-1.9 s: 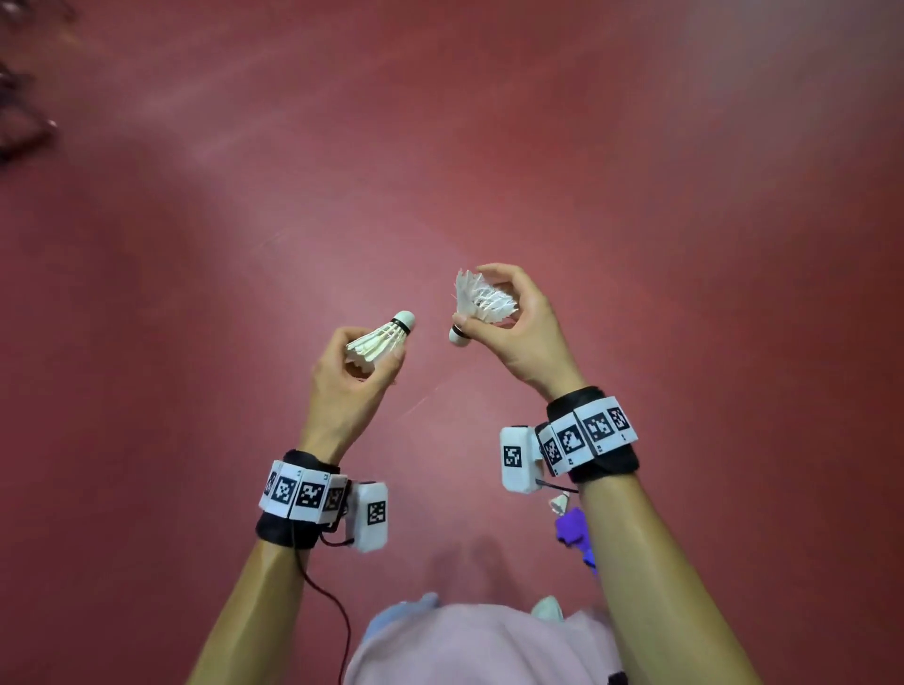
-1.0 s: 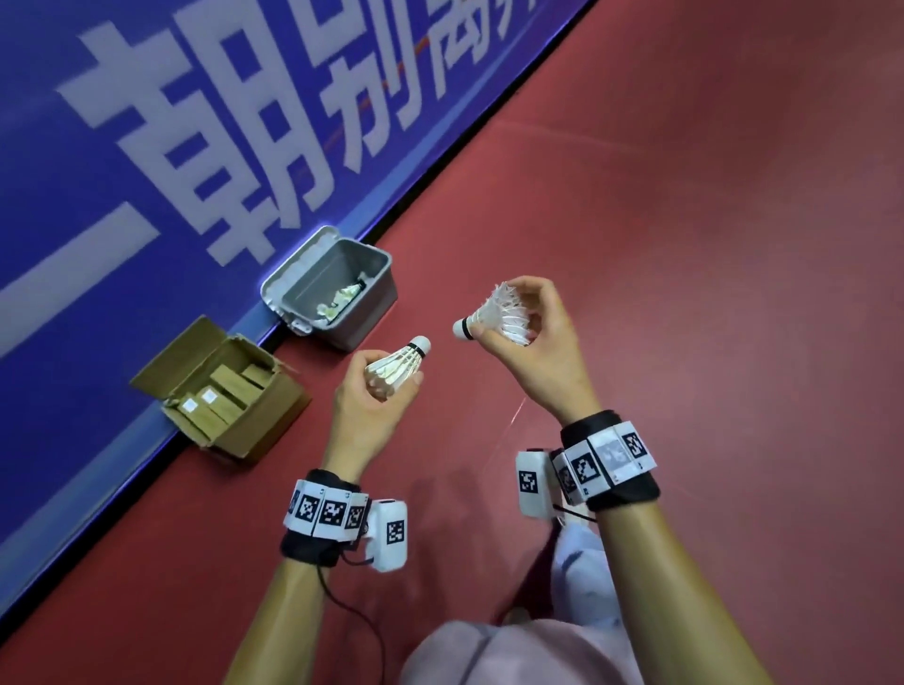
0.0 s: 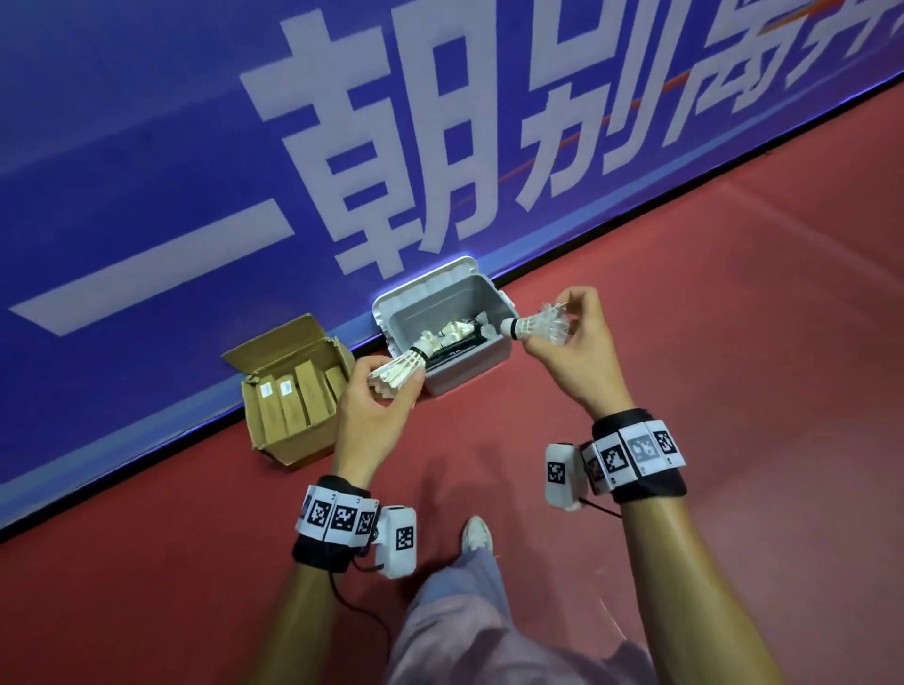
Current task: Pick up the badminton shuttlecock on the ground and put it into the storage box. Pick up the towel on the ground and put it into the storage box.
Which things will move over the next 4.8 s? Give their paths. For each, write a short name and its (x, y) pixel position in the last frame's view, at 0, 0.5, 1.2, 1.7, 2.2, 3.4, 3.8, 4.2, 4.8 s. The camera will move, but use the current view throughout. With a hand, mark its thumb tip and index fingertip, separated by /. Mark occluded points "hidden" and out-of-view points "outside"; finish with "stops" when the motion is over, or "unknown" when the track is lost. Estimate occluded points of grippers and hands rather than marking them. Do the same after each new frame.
white feather shuttlecock: (400, 370) (397, 233) (416, 250) (389, 291) (406, 260) hidden hidden hidden hidden
white feather shuttlecock: (538, 326) (497, 197) (496, 202) (474, 258) (459, 214) hidden hidden hidden hidden
left hand: (420, 372)/(399, 371) (412, 240)/(388, 234) (415, 234)/(409, 261) (392, 291)/(390, 298) (413, 261)/(397, 258) (328, 92)/(324, 92) (285, 216)/(275, 215) (336, 594)/(323, 631) outside
right hand: (525, 336)/(558, 311) (490, 202)/(510, 201) (492, 202)/(501, 215) (471, 253)/(481, 259) (461, 196)/(464, 199) (367, 57)/(360, 56) (292, 159)/(278, 158) (215, 447)/(185, 458) outside

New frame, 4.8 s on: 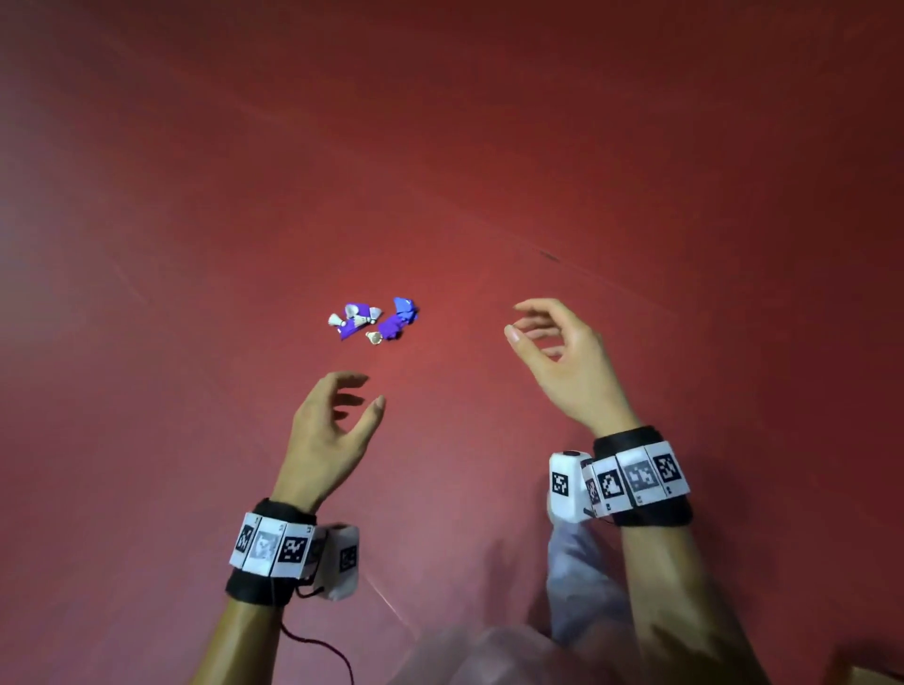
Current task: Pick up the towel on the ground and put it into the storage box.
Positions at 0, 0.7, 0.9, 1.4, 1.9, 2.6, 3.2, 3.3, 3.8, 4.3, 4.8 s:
purple towel: (390, 328) (390, 328) (390, 328) (390, 328) (390, 328) (390, 328) (395, 326) (393, 321) (373, 259) (333, 117) (239, 68)
blue towel: (404, 309) (404, 309) (404, 309) (404, 309) (404, 309) (404, 309) (411, 307) (412, 300) (406, 225) (380, 92) (277, 61)
left hand: (379, 403)/(368, 384) (360, 228)/(347, 221) (332, 214)/(321, 210) (305, 135)/(298, 135) (319, 155)/(312, 158) (380, 312)/(373, 308) (392, 332)/(388, 324) (387, 325)/(385, 320) (373, 262)/(370, 260) (335, 126)/(334, 113) (250, 70)/(233, 66)
right hand: (512, 336)/(519, 317) (447, 149)/(448, 146) (409, 141)/(411, 138) (389, 122)/(396, 117) (401, 147)/(410, 146) (414, 277)/(404, 273) (415, 304)/(414, 305) (415, 295)/(415, 298) (408, 232)/(409, 224) (382, 98)/(376, 84) (274, 62)/(274, 56)

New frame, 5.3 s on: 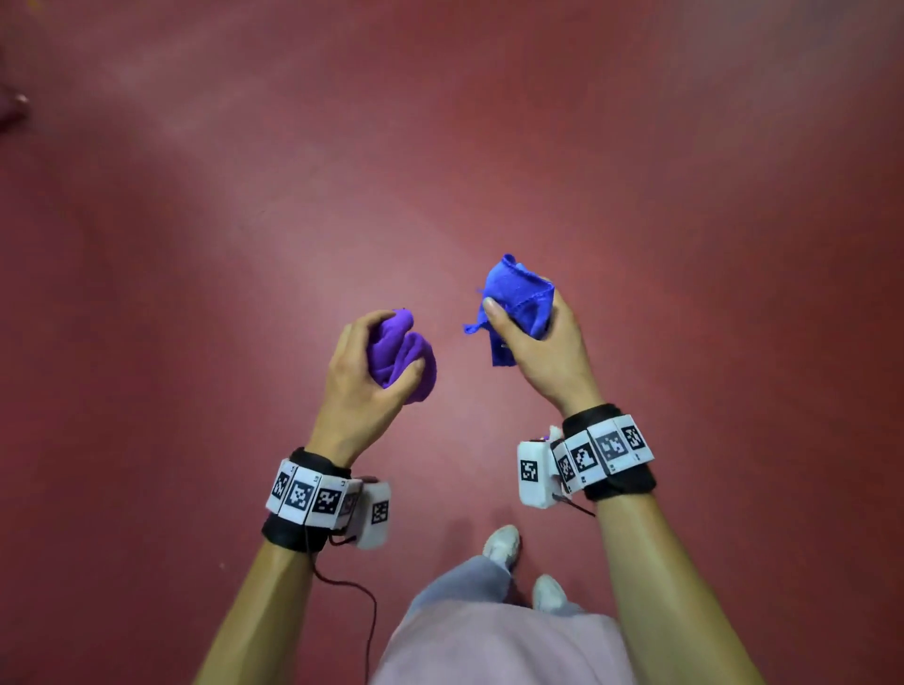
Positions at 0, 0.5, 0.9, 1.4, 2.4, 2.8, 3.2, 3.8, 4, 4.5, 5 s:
purple towel: (401, 354) (35, 595) outside outside outside outside outside outside outside outside outside
blue towel: (516, 302) (131, 441) outside outside outside outside outside outside outside outside outside
left hand: (420, 362)/(402, 320) (76, 574)/(20, 554) outside outside outside outside outside outside outside outside outside
right hand: (493, 302)/(509, 301) (123, 462)/(133, 434) outside outside outside outside outside outside outside outside outside

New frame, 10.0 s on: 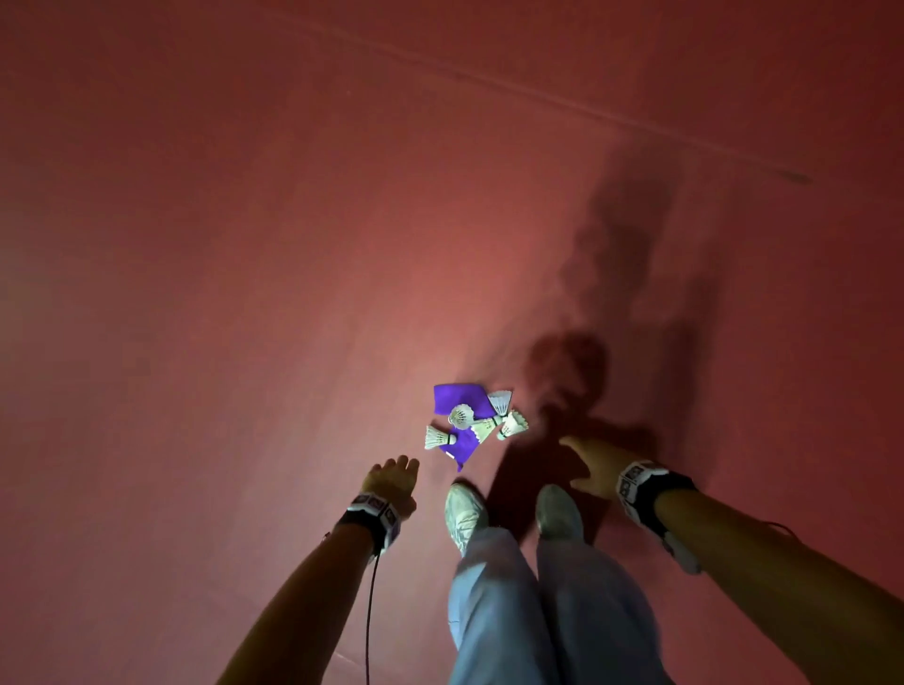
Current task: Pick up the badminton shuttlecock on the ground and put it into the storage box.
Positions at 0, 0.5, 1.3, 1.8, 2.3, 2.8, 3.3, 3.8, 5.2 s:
white feather shuttlecock: (438, 436) (442, 440) (443, 417) hidden hidden hidden hidden hidden hidden
white feather shuttlecock: (513, 424) (509, 431) (612, 399) hidden hidden hidden hidden hidden hidden
left hand: (410, 496)/(409, 461) (413, 476)/(429, 460) (447, 499)/(455, 420) unknown
right hand: (568, 484)/(564, 439) (532, 442)/(513, 437) (622, 473)/(606, 414) unknown

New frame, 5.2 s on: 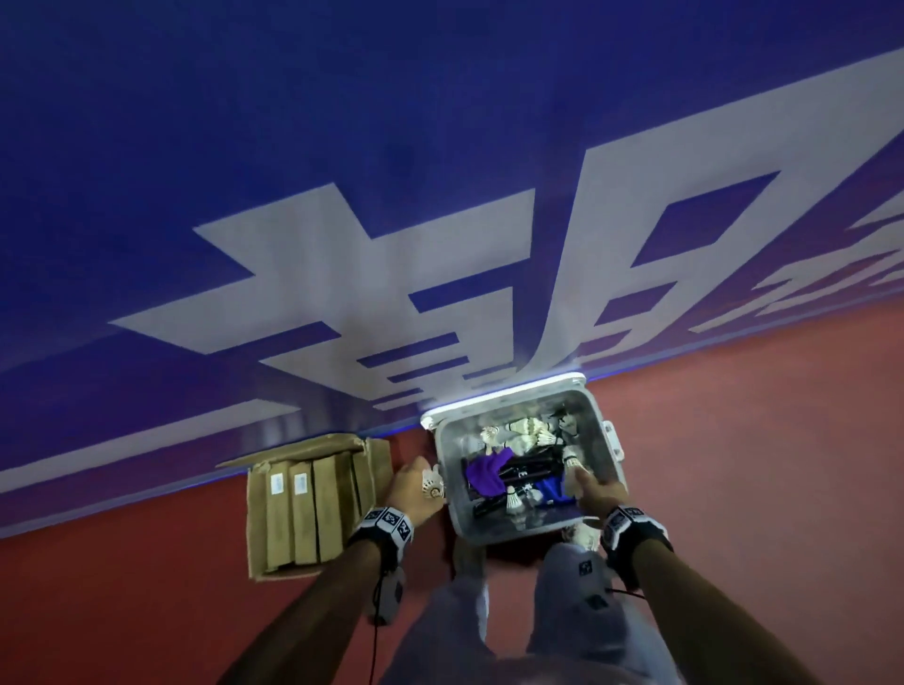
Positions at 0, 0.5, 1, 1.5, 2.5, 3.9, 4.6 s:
white feather shuttlecock: (431, 483) (470, 479) (516, 434) hidden hidden hidden hidden
left hand: (443, 498)/(429, 485) (479, 486)/(471, 479) (516, 441)/(494, 412) (483, 354)/(475, 321) outside unknown

